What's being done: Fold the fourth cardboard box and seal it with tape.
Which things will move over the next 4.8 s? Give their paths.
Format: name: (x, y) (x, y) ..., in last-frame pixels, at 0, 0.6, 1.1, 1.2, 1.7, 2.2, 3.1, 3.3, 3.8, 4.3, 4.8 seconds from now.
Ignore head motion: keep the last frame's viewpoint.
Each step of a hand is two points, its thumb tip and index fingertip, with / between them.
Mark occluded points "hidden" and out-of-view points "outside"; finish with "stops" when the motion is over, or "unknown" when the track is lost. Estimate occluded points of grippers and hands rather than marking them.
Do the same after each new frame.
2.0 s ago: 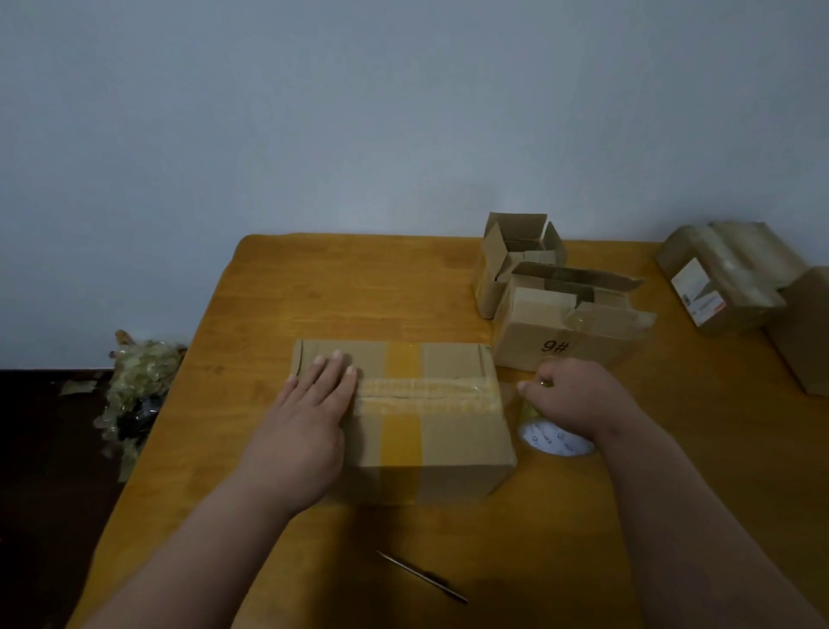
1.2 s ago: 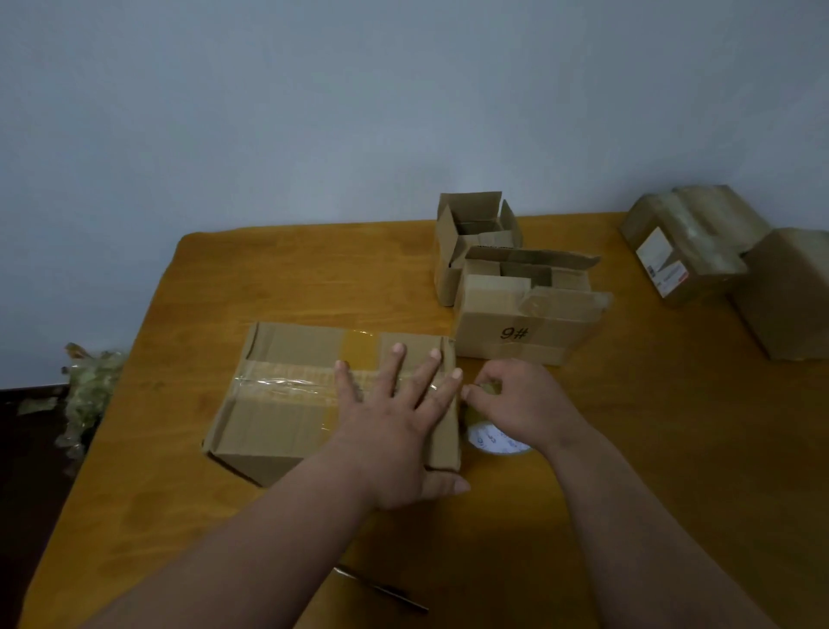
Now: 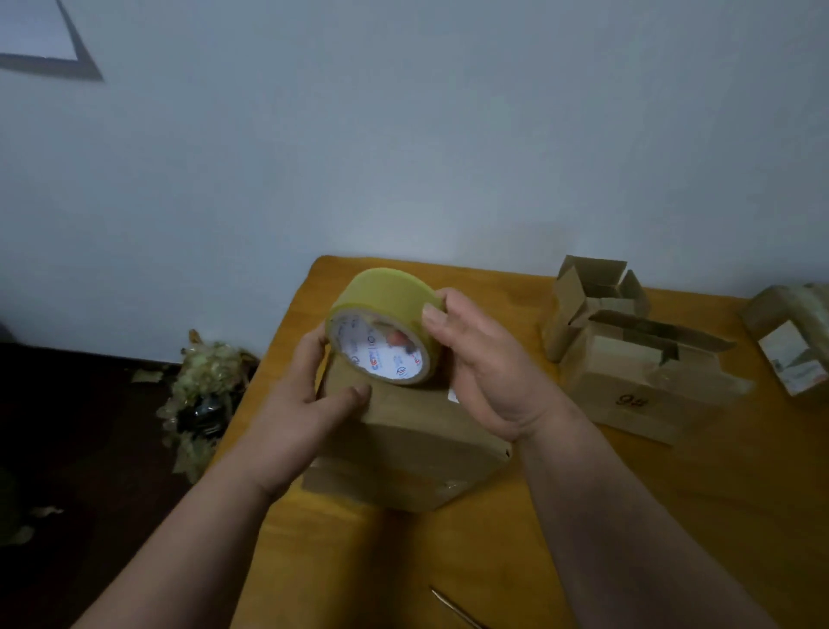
large closed cardboard box: (404, 428) (353, 411) (376, 412) (377, 411) (393, 410) (382, 407) (492, 488) (496, 485) (504, 489) (507, 491) (506, 505)
roll of yellowish packing tape: (386, 327) (425, 352) (483, 364) (539, 381) (521, 419) (506, 403) (431, 421) (512, 438) (515, 440) (510, 436) (497, 432)
left hand: (369, 387)/(357, 322) (311, 378)/(301, 322) (319, 368)/(315, 318) (322, 370)/(315, 320) (338, 364)/(324, 321) (350, 355)/(309, 320) (430, 463)/(405, 393) (431, 466)/(410, 385) (439, 464)/(420, 389) (464, 500)/(431, 383) (430, 433)/(466, 427)
right hand: (410, 311)/(403, 330) (395, 285)/(411, 298) (472, 324)/(484, 337) (498, 335)/(514, 332) (480, 374)/(505, 382) (541, 375)/(497, 377) (417, 404)/(459, 418) (483, 416)/(511, 422) (518, 408)/(522, 430) (516, 404)/(516, 423) (550, 380)/(540, 400)

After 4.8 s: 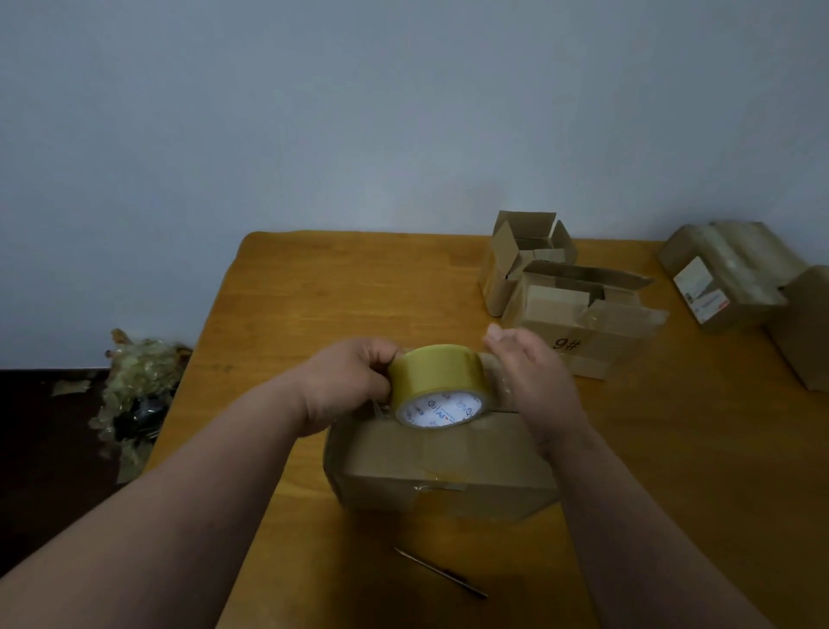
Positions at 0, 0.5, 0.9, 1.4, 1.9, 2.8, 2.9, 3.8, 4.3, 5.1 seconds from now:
large closed cardboard box: (443, 451) (444, 401) (435, 387) (430, 364) stops
roll of yellowish packing tape: (440, 386) (400, 359) (383, 344) (405, 342) (413, 328) (418, 329) (416, 329) (410, 326) (405, 325) (399, 329)
thin metal pen: (442, 573) (442, 573) (442, 573) (442, 573) (436, 549) (464, 397) (463, 395) (513, 364) (466, 482) (466, 482)
left hand: (373, 397)/(409, 386) (383, 406)/(404, 375) (397, 389)/(398, 365) (411, 387)/(412, 382) (417, 359)/(424, 352) (425, 350)/(424, 358) (425, 346)/(419, 357) (412, 346)/(421, 354) (414, 342)/(404, 366) (417, 382)/(377, 322)
right hand: (485, 329)/(479, 351) (495, 371)/(529, 317) (493, 357)/(545, 333) (482, 398)/(482, 390) (440, 552)/(442, 524) (464, 393)/(467, 407) (460, 390)/(465, 405) (511, 366)/(516, 373) (499, 448)/(500, 431) (406, 346)/(396, 334)

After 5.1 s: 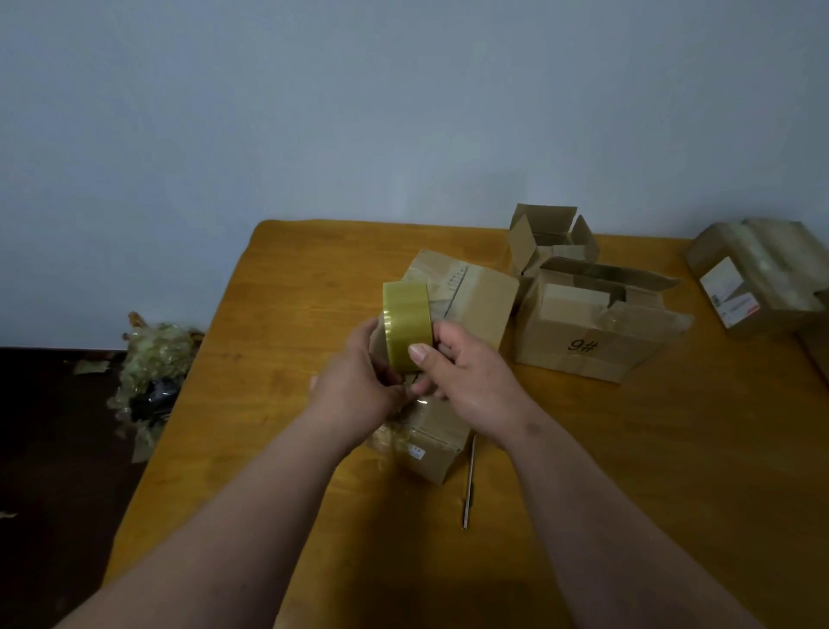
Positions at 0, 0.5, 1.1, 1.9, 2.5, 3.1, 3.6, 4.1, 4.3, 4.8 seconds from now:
roll of yellowish packing tape: (407, 327) (428, 287) (566, 390) (577, 396) (532, 323) (470, 324) (455, 332) (419, 311) (390, 305) (248, 356)
left hand: (424, 382)/(385, 318) (409, 373)/(386, 360) (415, 360)/(403, 378) (421, 373)/(433, 325) (437, 370)/(440, 357) (447, 361)/(449, 351) (415, 353)/(416, 357) (370, 338)/(387, 349) (353, 342)/(359, 347) (262, 400)/(265, 398)
right hand: (413, 346)/(403, 332) (435, 319)/(432, 312) (559, 393)/(553, 396) (587, 392)/(572, 395) (547, 327)/(519, 308) (461, 345)/(448, 335) (445, 350)/(433, 344) (414, 343)/(408, 350) (386, 339)/(380, 348) (268, 406)/(276, 406)

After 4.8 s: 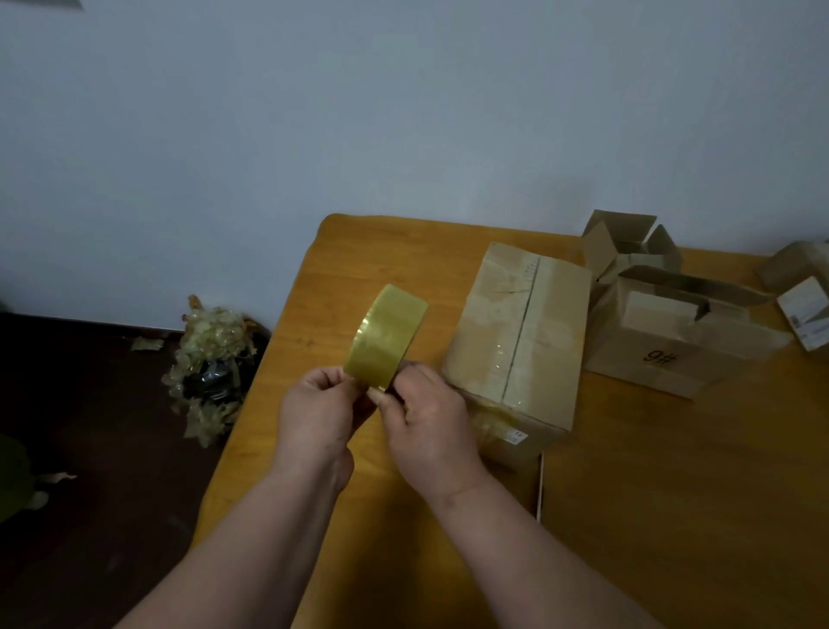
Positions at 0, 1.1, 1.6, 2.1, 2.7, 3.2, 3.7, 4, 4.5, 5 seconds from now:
large closed cardboard box: (516, 353) (516, 353) (512, 349) (500, 351) (494, 355) (487, 360) (477, 361) (473, 362) (490, 324) (752, 409)
roll of yellowish packing tape: (386, 337) (411, 405) stops
left hand: (363, 383)/(368, 381) (435, 345)/(396, 324) (476, 338)/(467, 301) (494, 341)/(468, 300) (489, 343)/(472, 302) (481, 320)/(466, 298) (426, 313)/(425, 323) (415, 310)/(421, 354) (472, 262)/(459, 269) outside
right hand: (375, 389)/(381, 389) (483, 340)/(474, 333) (494, 378)/(476, 331) (531, 317)/(521, 299) (552, 316)/(553, 290) (526, 319)/(593, 283) (549, 302)/(570, 305) (579, 303)/(568, 321) (664, 330)/(636, 320) outside

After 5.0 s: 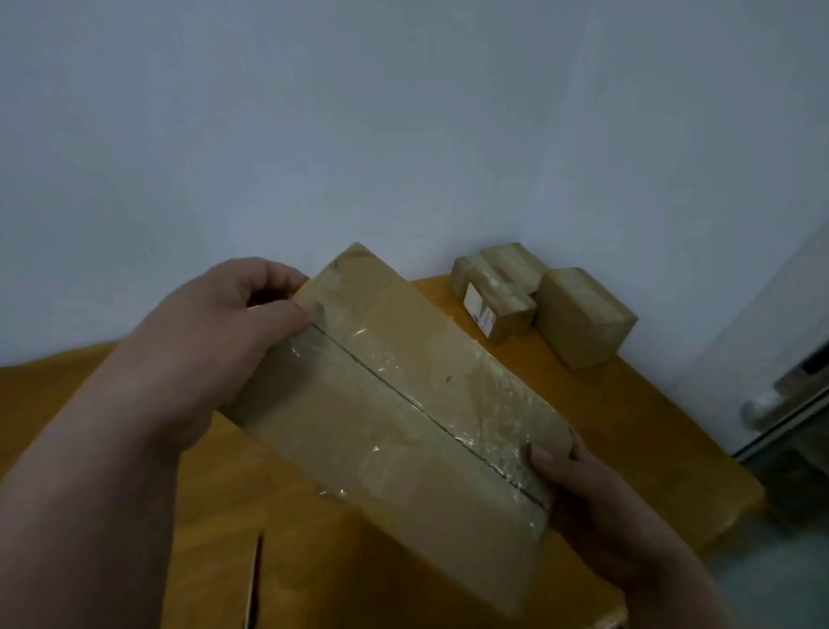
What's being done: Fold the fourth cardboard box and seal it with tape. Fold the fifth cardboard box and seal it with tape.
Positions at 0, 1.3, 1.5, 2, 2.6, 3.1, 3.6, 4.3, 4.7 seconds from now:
large closed cardboard box: (408, 421) (547, 347) stops
small cardboard box marked 9#: (375, 375) (375, 375) (375, 375) (395, 384) (295, 409) (160, 516) (143, 530) (136, 516) (144, 515)
left hand: (312, 290)/(325, 290) (568, 334)/(533, 325) (505, 343)/(485, 328) (386, 405)/(369, 391) (198, 430)/(196, 431) (23, 537)/(22, 557) outside/(19, 542) (38, 532)/(41, 493) (67, 539)/(43, 500)
right hand: (529, 471)/(513, 414) (654, 382)/(640, 385) (567, 423)/(561, 429) (431, 367)/(430, 316) (338, 392)/(340, 391) (198, 485)/(218, 499) (199, 450)/(172, 483) (156, 460)/(193, 431) (163, 490)/(189, 456)

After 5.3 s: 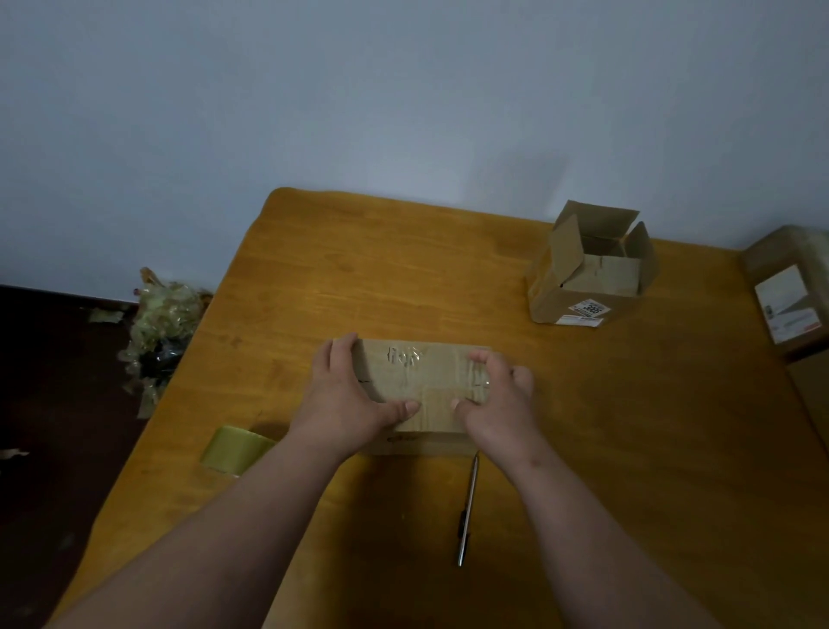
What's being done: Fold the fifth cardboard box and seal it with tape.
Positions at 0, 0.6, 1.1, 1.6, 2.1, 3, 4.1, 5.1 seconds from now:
roll of yellowish packing tape: (237, 453) (237, 453) (237, 453) (251, 454) (256, 470) (335, 517) (451, 554) (412, 583)
left hand: (414, 404)/(353, 329) (385, 387)/(336, 313) (193, 435)/(184, 395) (228, 464)/(226, 418) (237, 499)/(246, 473) (286, 477)/(294, 480) (264, 437)/(270, 435) (414, 357)/(422, 365)
right hand: (455, 396)/(464, 353) (451, 383)/(475, 350) (353, 391)/(346, 384) (252, 485)/(273, 435) (255, 509)/(272, 478) (329, 574)/(346, 513) (435, 545)/(449, 536) (412, 544)/(419, 575)

